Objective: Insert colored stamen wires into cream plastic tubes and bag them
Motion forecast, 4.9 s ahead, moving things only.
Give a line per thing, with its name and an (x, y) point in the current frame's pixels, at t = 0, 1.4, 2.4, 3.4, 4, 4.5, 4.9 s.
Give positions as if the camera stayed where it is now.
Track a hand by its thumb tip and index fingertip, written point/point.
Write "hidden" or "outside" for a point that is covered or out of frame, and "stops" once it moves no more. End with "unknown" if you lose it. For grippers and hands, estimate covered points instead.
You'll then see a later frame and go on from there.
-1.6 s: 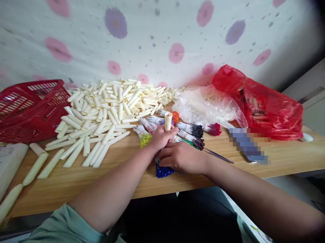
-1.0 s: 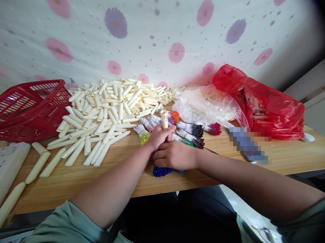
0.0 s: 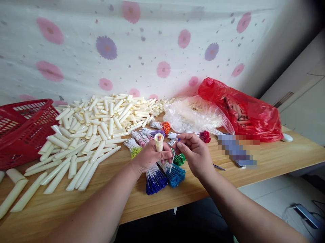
cream plastic tube: (159, 143) (160, 147) (161, 148) (167, 142) (169, 140) (170, 141) (167, 139)
metal tweezers: (218, 167) (218, 167) (218, 167) (218, 167) (218, 167) (218, 167) (201, 160)
dark blue stamen wire: (174, 157) hidden (171, 146) (173, 143) hidden hidden hidden
left hand: (174, 154)/(171, 158) (166, 143)/(166, 146) (165, 142)/(166, 147) (165, 147)/(166, 138) (167, 144)/(163, 135) (167, 144)/(165, 137) (161, 141)/(166, 145)

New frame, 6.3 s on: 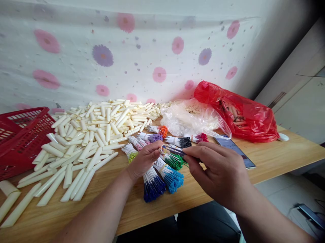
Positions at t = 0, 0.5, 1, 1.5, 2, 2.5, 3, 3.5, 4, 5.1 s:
cream plastic tube: (163, 149) (163, 149) (164, 149) (165, 150) (166, 151) (165, 150) (165, 151) (153, 143) (160, 148) (158, 150)
metal tweezers: (179, 152) (179, 152) (181, 152) (181, 153) (182, 154) (182, 153) (183, 153) (206, 172) (216, 170) (216, 170)
left hand: (160, 151)/(165, 157) (159, 151)/(166, 157) (160, 151)/(167, 157) (163, 151)/(166, 158) (164, 152)/(168, 157) (164, 150)/(165, 157) (163, 151)/(165, 158) (165, 151)/(163, 153) (172, 155)/(169, 160) (173, 159)/(170, 161)
right hand: (189, 156)/(187, 160) (191, 156)/(189, 162) (192, 156)/(189, 160) (193, 157)/(187, 158) (194, 158)/(186, 158) (195, 157)/(187, 159) (194, 157)/(187, 158) (211, 170)/(210, 171) (180, 172)/(181, 175) (178, 154)/(174, 149)

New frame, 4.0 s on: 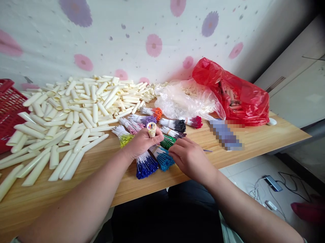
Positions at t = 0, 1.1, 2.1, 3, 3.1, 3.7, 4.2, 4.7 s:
cream plastic tube: (152, 130) (150, 131) (148, 134) (152, 133) (152, 132) (157, 129) (159, 126) (152, 119)
light blue stamen wire: hidden (161, 139) (183, 147) (160, 133) (158, 131) hidden hidden hidden
left hand: (164, 137)/(160, 142) (165, 140)/(162, 142) (155, 129)/(155, 133) (156, 129)/(156, 128) (156, 130)/(156, 126) (158, 132)/(157, 129) (156, 129)/(155, 124) (154, 126)/(151, 130)
right hand: (172, 152)/(172, 155) (171, 135)/(166, 130) (204, 160)/(207, 157) (168, 136)/(163, 137) (167, 134)/(162, 135) (172, 130)/(167, 131) (169, 126)/(168, 129) (188, 126)/(184, 126)

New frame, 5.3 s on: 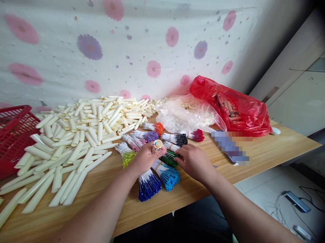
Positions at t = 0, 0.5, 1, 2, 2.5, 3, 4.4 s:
cream plastic tube: (157, 146) (158, 146) (155, 145) (148, 140) (149, 144) (152, 150) (160, 147)
green stamen wire: hidden hidden (169, 154) (157, 157) (163, 159) (194, 161) (163, 147)
right hand: (176, 159)/(178, 159) (176, 152)/(177, 157) (175, 157)/(173, 155) (168, 149)/(165, 144) (169, 159)/(167, 160) (214, 174)/(220, 176) (174, 149)/(169, 151)

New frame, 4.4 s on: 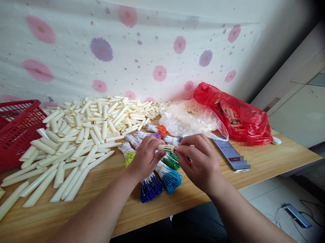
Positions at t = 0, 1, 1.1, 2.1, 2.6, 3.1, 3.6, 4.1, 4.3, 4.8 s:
cream plastic tube: (166, 148) (162, 144) (163, 145) (161, 145) (160, 146) (157, 147) (158, 154) (161, 158) (162, 154) (169, 151)
dark brown stamen wire: hidden hidden hidden (185, 164) (168, 159) (174, 153) (204, 168) (174, 159) (168, 156) hidden
left hand: (165, 153)/(166, 147) (164, 146)/(157, 152) (166, 148)/(158, 153) unknown
right hand: (180, 151)/(175, 152) (193, 149)/(191, 150) (192, 153)/(190, 154) (193, 162)/(192, 168) (181, 153)/(175, 147) (176, 152)/(175, 151) (217, 179)/(217, 173) (180, 167)/(171, 170) (175, 161)/(168, 160) (181, 152)/(178, 156)

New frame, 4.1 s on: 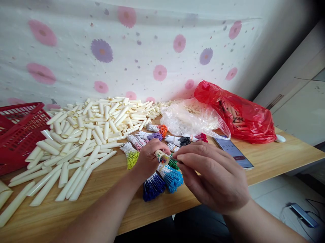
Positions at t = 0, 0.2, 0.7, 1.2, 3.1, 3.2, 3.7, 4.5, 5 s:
cream plastic tube: (162, 157) (163, 154) (169, 150) (170, 147) (184, 144) (173, 143) (166, 147) (166, 154) (167, 154)
black stamen wire: hidden hidden hidden hidden hidden (188, 144) (182, 152) (190, 158) (190, 159)
left hand: (167, 152)/(167, 158) (169, 151)/(168, 152) (169, 156)/(170, 144) (170, 152)/(165, 142) (190, 153)/(183, 157) (186, 152)/(182, 160) (179, 156)/(177, 162) (171, 151)/(174, 155) (172, 152)/(173, 156)
right hand: (180, 167)/(171, 170) (176, 161)/(169, 159) (182, 152)/(179, 155) (181, 150)/(177, 152) (200, 145)/(200, 149) (192, 148)/(188, 141) (184, 149)/(184, 148) (200, 164)/(198, 166) (201, 166)/(198, 170)

